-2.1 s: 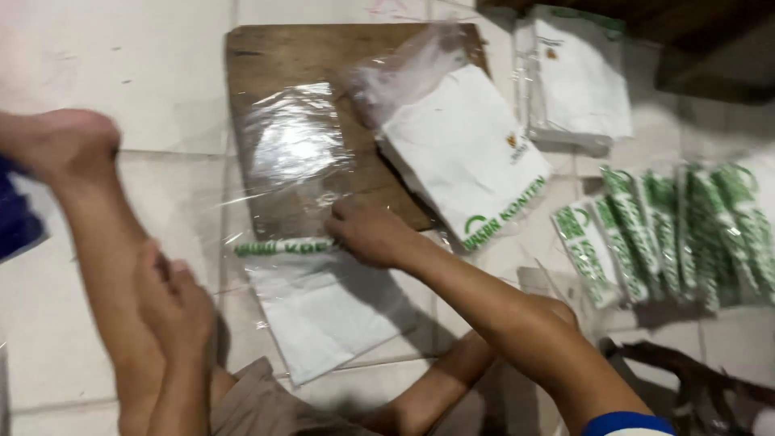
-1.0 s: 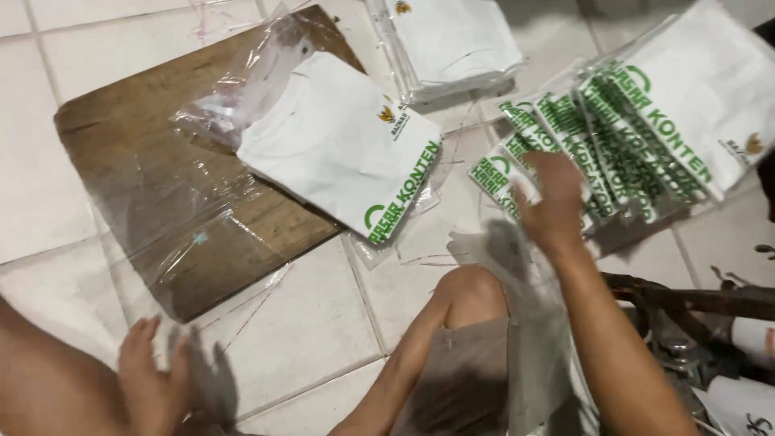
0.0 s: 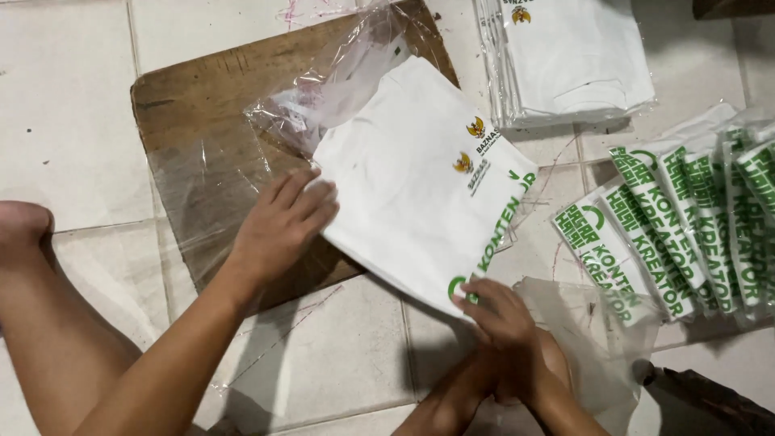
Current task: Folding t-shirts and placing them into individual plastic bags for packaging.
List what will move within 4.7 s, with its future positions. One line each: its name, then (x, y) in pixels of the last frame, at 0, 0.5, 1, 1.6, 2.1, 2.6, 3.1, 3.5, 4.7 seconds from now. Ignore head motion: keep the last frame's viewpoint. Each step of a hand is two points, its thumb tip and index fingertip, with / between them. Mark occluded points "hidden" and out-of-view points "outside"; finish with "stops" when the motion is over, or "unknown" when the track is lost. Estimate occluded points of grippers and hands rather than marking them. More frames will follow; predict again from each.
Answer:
white t-shirt with green print: (406, 212) (431, 201) (425, 190) (416, 324) (380, 376) (388, 387) (377, 386) (364, 399) (308, 370)
clear plastic bag: (218, 206) (218, 206) (218, 206) (223, 231) (229, 241) (224, 241) (219, 238) (230, 227) (226, 238)
left hand: (330, 207)/(333, 202) (388, 135)/(380, 127) (328, 173)/(315, 148) (236, 345)/(225, 331) (240, 348)/(234, 354) (222, 344)/(221, 344) (214, 347)/(221, 335) (204, 335)/(207, 340) (187, 342)/(152, 351)
right hand: (468, 316)/(459, 303) (513, 214)/(516, 214) (420, 173)/(446, 160) (375, 342)/(438, 287) (353, 384)/(375, 327) (366, 383)/(406, 332) (363, 386)/(374, 346) (356, 415)/(374, 376) (292, 357)/(293, 328)

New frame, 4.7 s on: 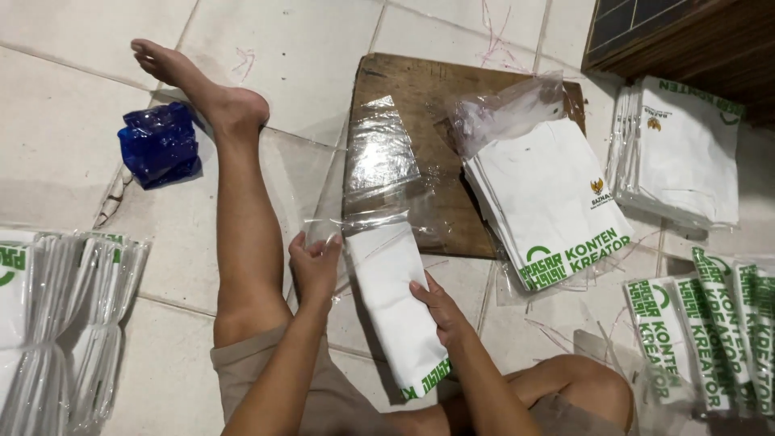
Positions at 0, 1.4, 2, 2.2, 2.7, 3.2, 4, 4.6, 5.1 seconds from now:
white t-shirt with green print: (397, 305) (394, 271) (401, 249) (415, 243) (428, 232) (425, 232) (399, 238) (392, 235) (387, 253)
clear plastic bag: (366, 182) (377, 233) (383, 236) (391, 235) (406, 220) (410, 225) (379, 222) (373, 218) (384, 247)
left hand: (336, 234)/(298, 232) (381, 290)/(373, 282) (368, 269)/(371, 268) (362, 270)/(367, 269) (446, 321)/(444, 294) (427, 294)/(433, 298) (393, 292)/(393, 301) (384, 290)/(385, 289) (336, 288)/(329, 279)
right hand: (410, 279)/(407, 263) (412, 287)/(416, 271) (431, 295)/(448, 289) (454, 285)/(453, 287) (470, 288)/(491, 294) (450, 300)/(456, 289) (344, 233)/(350, 238) (329, 218)/(320, 197) (476, 299)/(480, 285)

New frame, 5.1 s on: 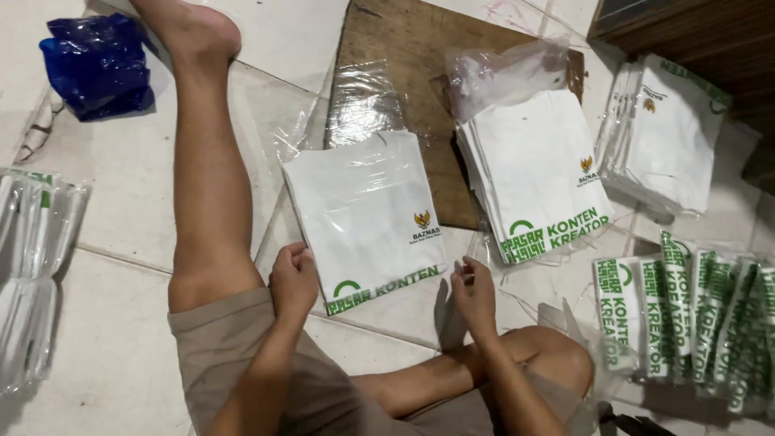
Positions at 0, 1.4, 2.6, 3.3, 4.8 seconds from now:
white t-shirt with green print: (366, 222) (376, 196) (362, 226) (358, 226) (364, 232)
clear plastic bag: (363, 216) (372, 187) (362, 218) (357, 216) (364, 221)
left hand: (309, 256)/(302, 246) (300, 208)/(305, 218) (296, 216)/(286, 208) (287, 155)/(289, 153) (290, 150)/(299, 148)
right hand: (454, 276)/(460, 262) (454, 191)/(445, 205) (424, 254)/(433, 252) (330, 144)/(333, 141) (668, 324)/(669, 334)

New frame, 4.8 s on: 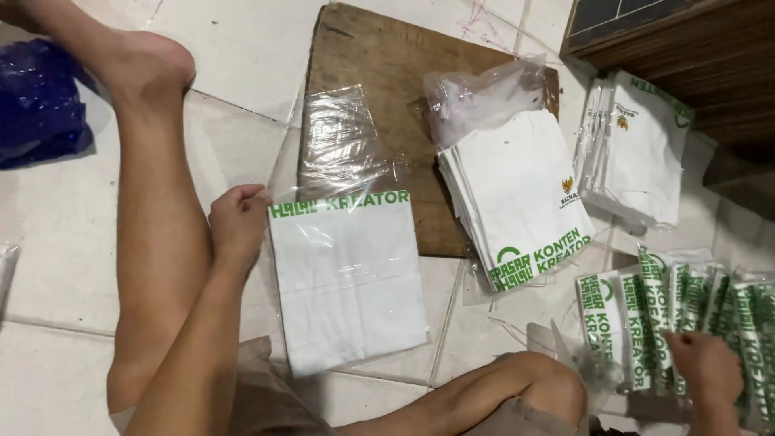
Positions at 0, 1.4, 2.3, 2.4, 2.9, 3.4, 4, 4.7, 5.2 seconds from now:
white t-shirt with green print: (348, 281) (350, 273) (350, 269) (351, 270) (375, 302) (598, 331) outside hidden hidden
clear plastic bag: (346, 269) (350, 264) (350, 269) (351, 270) (375, 302) (598, 331) outside hidden hidden
white t-shirt with green print: (518, 197) (518, 197) (518, 197) (518, 197) (518, 197) (518, 197) (518, 197) (535, 188) (508, 215)
left hand: (261, 197)/(270, 193) (264, 187)/(266, 176) (261, 225)/(271, 214) (258, 239)/(265, 210) (271, 250)/(255, 216) (314, 302)/(310, 245) (383, 282)/(382, 236) (483, 169)/(501, 157) (484, 194)/(493, 184)
right hand: (653, 347)/(653, 355) (399, 177)/(400, 165) (416, 209)/(405, 206) (411, 207)/(400, 197) (435, 270)/(436, 260) unknown

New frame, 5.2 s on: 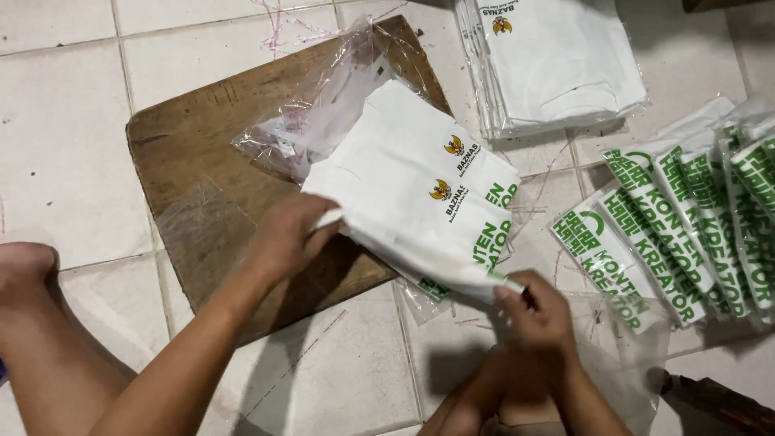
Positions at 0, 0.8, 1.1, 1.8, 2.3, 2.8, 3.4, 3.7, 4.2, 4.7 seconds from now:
white t-shirt with green print: (412, 218) (427, 203) (429, 228) (395, 324) (373, 335) (382, 387) (329, 422) (320, 421) (318, 422) (323, 391)
clear plastic bag: (218, 248) (218, 248) (218, 248) (244, 280) (247, 267) (240, 260) (238, 259) (234, 263) (243, 275) (252, 282)
left hand: (341, 231)/(344, 215) (352, 182)/(336, 151) (266, 383)/(258, 376) (251, 393)/(246, 398) (249, 387)/(251, 381) (223, 385)/(228, 369) (236, 388)/(220, 372) (220, 395)/(215, 372) (210, 413)/(220, 383) (194, 402)/(141, 397)
right hand: (490, 292)/(490, 289) (422, 193)/(437, 179) (408, 231)/(416, 190) (396, 373)/(417, 331) (387, 386)/(392, 351) (379, 416)/(388, 370) outside/(306, 400) (294, 426)/(288, 389) (284, 427)/(272, 389) (301, 385)/(302, 356)

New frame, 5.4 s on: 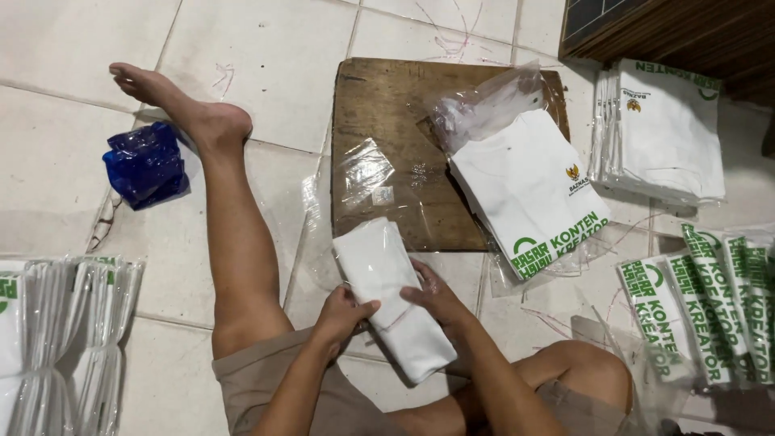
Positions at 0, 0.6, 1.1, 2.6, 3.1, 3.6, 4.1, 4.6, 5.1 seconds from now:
white t-shirt with green print: (392, 299) (392, 268) (407, 240) (383, 243) (375, 240) (370, 262) stops
clear plastic bag: (373, 236) (376, 243) (374, 247) (365, 234) (362, 230) (366, 251) (368, 252) stops
left hand: (380, 305)/(361, 292) (372, 299)/(365, 281) (361, 297)/(367, 296) (379, 300)/(383, 299) (368, 305)/(370, 292) (317, 297)/(311, 288) (326, 306)/(334, 305) (322, 303)/(331, 302) (319, 297)/(328, 298)
right hand: (397, 298)/(399, 274) (412, 308)/(413, 299) (444, 281)/(444, 290) (331, 239)/(327, 218) (309, 235)/(299, 211) (440, 333)/(441, 321) (444, 295)/(447, 297) (453, 294)/(456, 274) (444, 276)/(449, 291)

